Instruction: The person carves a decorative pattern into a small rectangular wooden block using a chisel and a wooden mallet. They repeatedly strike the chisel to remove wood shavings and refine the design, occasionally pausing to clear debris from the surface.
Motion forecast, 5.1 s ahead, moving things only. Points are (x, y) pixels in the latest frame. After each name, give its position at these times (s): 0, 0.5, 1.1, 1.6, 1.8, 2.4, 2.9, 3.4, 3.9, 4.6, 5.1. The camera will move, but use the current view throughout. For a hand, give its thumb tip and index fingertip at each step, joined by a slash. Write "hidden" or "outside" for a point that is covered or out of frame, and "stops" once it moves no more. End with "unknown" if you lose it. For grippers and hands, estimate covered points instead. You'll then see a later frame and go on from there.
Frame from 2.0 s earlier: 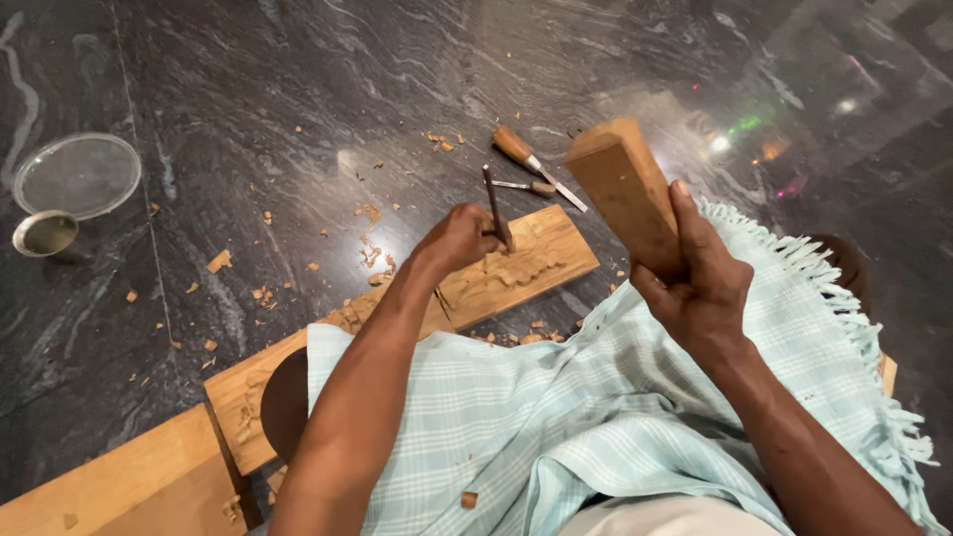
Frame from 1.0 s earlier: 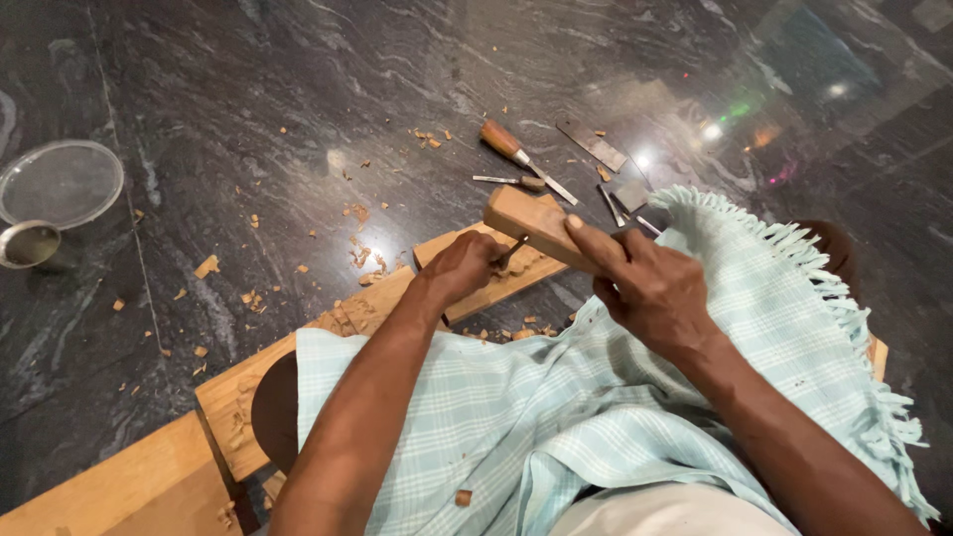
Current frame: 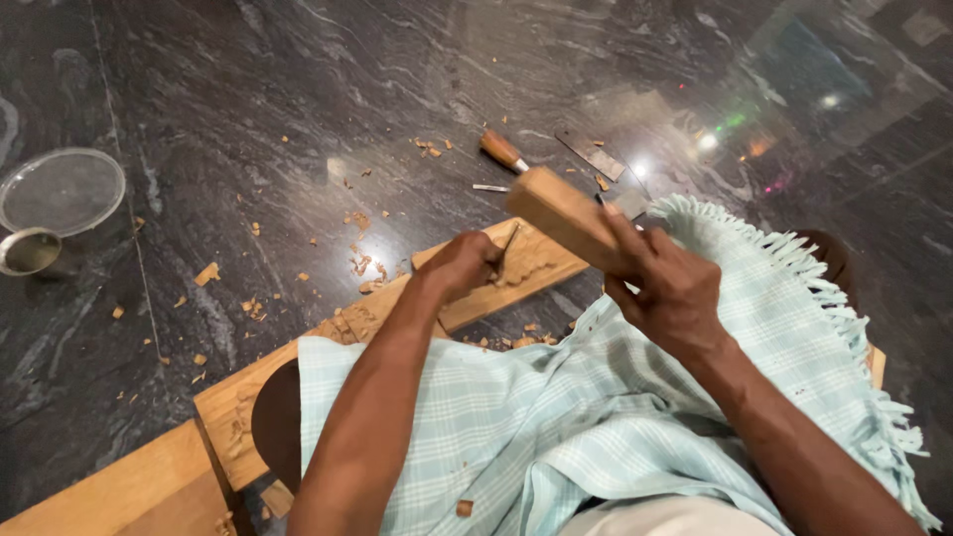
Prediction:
wooden block mallet: (575, 222) (632, 232) (632, 231) (631, 233) (629, 233) (622, 235) (620, 239) (590, 200) (622, 190) (638, 201) (638, 202)
thin dark metal chisel: (506, 249) (517, 244) (501, 217) (515, 221) (515, 222) (521, 220) (523, 220) (528, 245) (522, 247) (507, 226) (512, 228)
right hand: (609, 278)/(610, 211) (638, 291)/(669, 216) (637, 292)/(668, 215) (637, 291)/(667, 215) (637, 293)/(663, 217) (633, 294)/(659, 220) (632, 298)/(657, 224) (621, 265)/(636, 196) (634, 254)/(675, 178) (637, 264)/(687, 186) (639, 267)/(689, 189)

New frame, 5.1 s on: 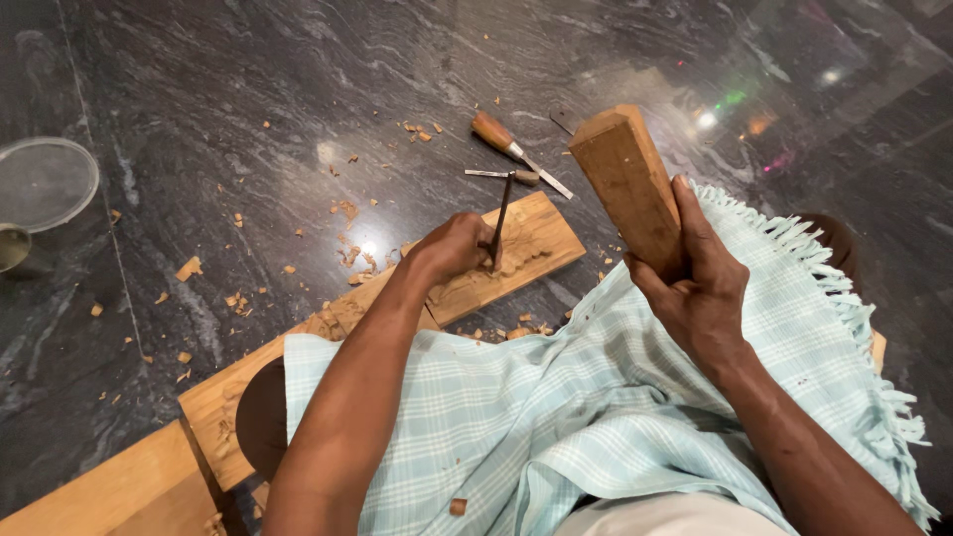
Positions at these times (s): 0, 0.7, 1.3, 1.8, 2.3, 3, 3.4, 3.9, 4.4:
wooden block mallet: (631, 191) (587, 193) (651, 180) (630, 191) (620, 199) (615, 202) (557, 211) (549, 207) (628, 192)
thin dark metal chisel: (502, 219) (517, 230) (480, 191) (500, 215) (500, 222) (499, 231) (498, 245) (500, 246) (484, 208)
left hand: (485, 258)/(493, 265) (482, 262)/(486, 266) (481, 237)/(490, 233) (483, 258)/(491, 264) (483, 257)/(489, 264) (479, 261)/(489, 266) (484, 263)/(482, 274) (476, 267)/(478, 274) (480, 240)/(489, 237)
right hand: (632, 259)/(684, 178) (625, 256)/(627, 178) (642, 247)/(700, 167) (638, 254)/(681, 179) (628, 261)/(672, 187) (625, 261)/(666, 190) (603, 262)/(603, 203) (604, 259)/(588, 194) (629, 260)/(676, 179)

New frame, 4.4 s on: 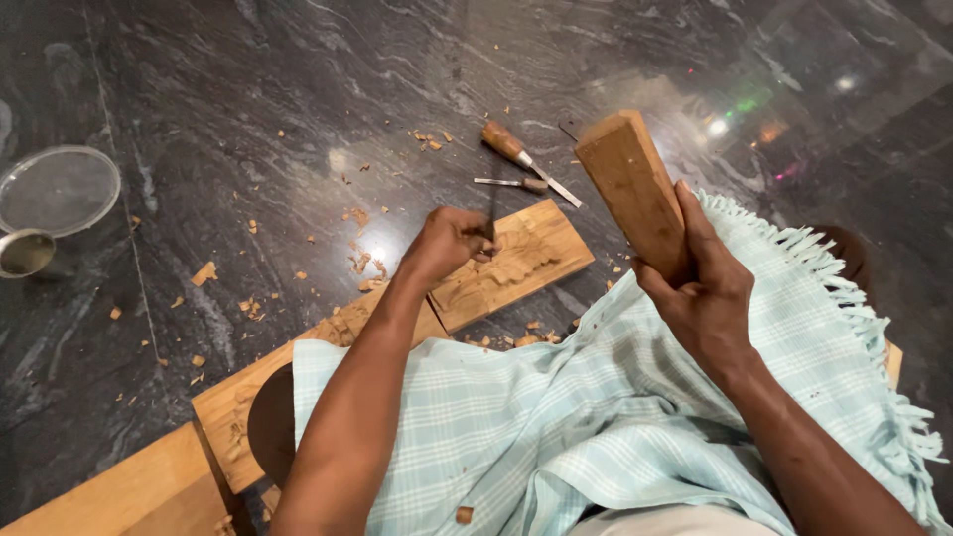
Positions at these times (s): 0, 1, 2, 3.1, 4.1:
wooden block mallet: (636, 195) (608, 202) (595, 202) (607, 206) (639, 204)
thin dark metal chisel: (491, 211) (500, 248) (503, 240) (481, 224) (451, 204)
left hand: (488, 243)/(497, 241) (489, 270)/(500, 275) (486, 273)/(498, 277) (484, 262)/(498, 264) (477, 236)/(484, 235)
right hand: (637, 262)/(685, 181) (624, 264)/(659, 191) (621, 263)/(656, 190) (630, 264)/(658, 195) (625, 259)/(648, 203)

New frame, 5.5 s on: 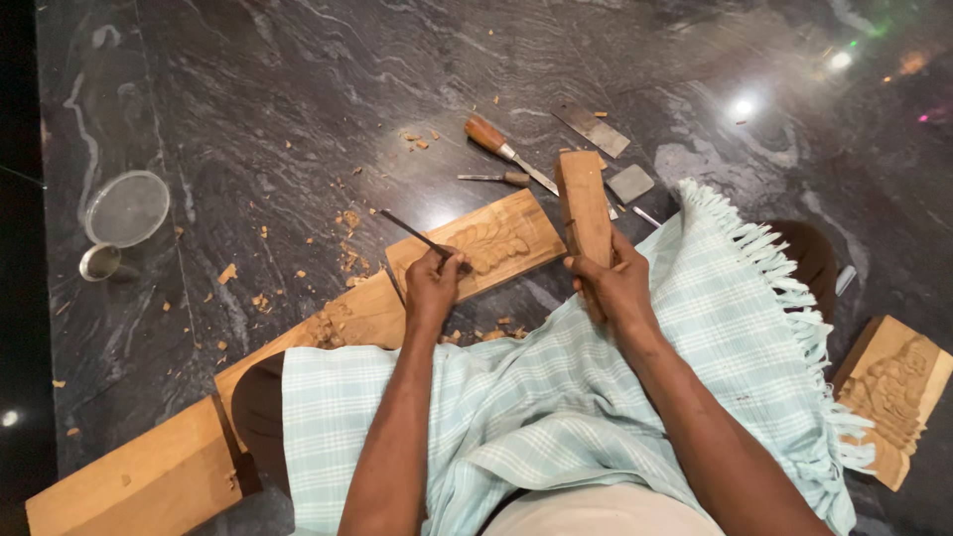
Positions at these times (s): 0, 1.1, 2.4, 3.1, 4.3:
wooden block mallet: (587, 223) (574, 179) (513, 153) (492, 171) (549, 175)
thin dark metal chisel: (421, 237) (444, 231) (444, 234) (472, 230) (429, 234)
left hand: (458, 254)/(463, 255) (469, 257)/(468, 258) (469, 262)/(470, 263) (481, 262)/(477, 257) (460, 261)/(465, 256)
right hand: (570, 262)/(585, 222) (565, 254)/(610, 178) (556, 211)/(559, 137) (536, 213)/(525, 151) (571, 239)/(590, 159)

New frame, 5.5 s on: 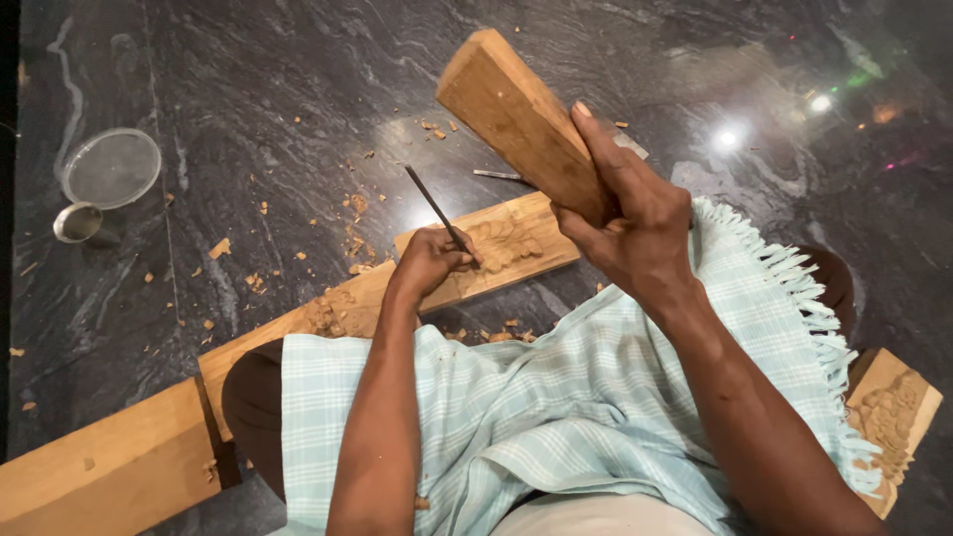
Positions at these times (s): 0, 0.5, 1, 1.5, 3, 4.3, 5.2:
wooden block mallet: (524, 128) (511, 128) (468, 148) (514, 120) (545, 164) (552, 202) (560, 196)
thin dark metal chisel: (439, 213) (458, 208) (465, 218) (439, 219) (449, 224) (423, 206) (441, 209)
left hand: (466, 254)/(474, 252) (472, 251)/(479, 248) (470, 259)/(478, 253) (468, 256)/(473, 249) (465, 260)/(470, 253) (461, 236)/(461, 228) (472, 241)/(473, 236)
right hand: (559, 205)/(582, 112) (556, 191)/(560, 109) (534, 187)/(494, 121) (573, 175)/(561, 96) (580, 226)/(593, 146) (549, 244)/(555, 231) (553, 239)/(562, 224)

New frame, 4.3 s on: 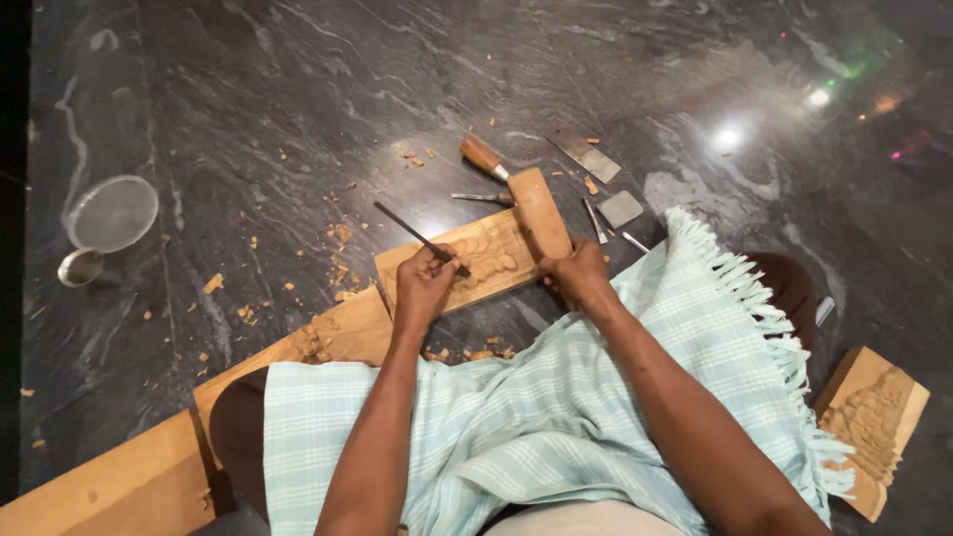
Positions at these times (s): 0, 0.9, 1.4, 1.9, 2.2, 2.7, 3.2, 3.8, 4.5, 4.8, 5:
wooden block mallet: (543, 223) (550, 217) (555, 203) (537, 184) (472, 203) (476, 134) (479, 196) (549, 185) (540, 186) (478, 216) (486, 160)
thin dark metal chisel: (417, 235) (435, 237) (437, 235) (457, 235) (466, 246) (465, 244) (471, 250) (416, 246) (435, 246) (467, 255) (469, 249)
left hand: (455, 262)/(456, 253) (466, 266)/(468, 261) (469, 265)/(470, 260) (478, 267)/(473, 263) (479, 267)/(473, 262) (481, 269)/(476, 269) (480, 275)/(476, 272) (455, 262)/(455, 257) (465, 268)/(465, 263) (475, 268)/(474, 263) (475, 268)/(471, 266)
right hand: (542, 264)/(548, 252) (545, 260)/(554, 245) (549, 253)/(557, 233) (545, 244)/(564, 203) (540, 214)/(496, 175) (530, 193)/(521, 138) (538, 205)/(499, 166) (573, 249)/(591, 171) (562, 248)/(581, 168) (538, 231)/(506, 193) (540, 212)/(540, 148)

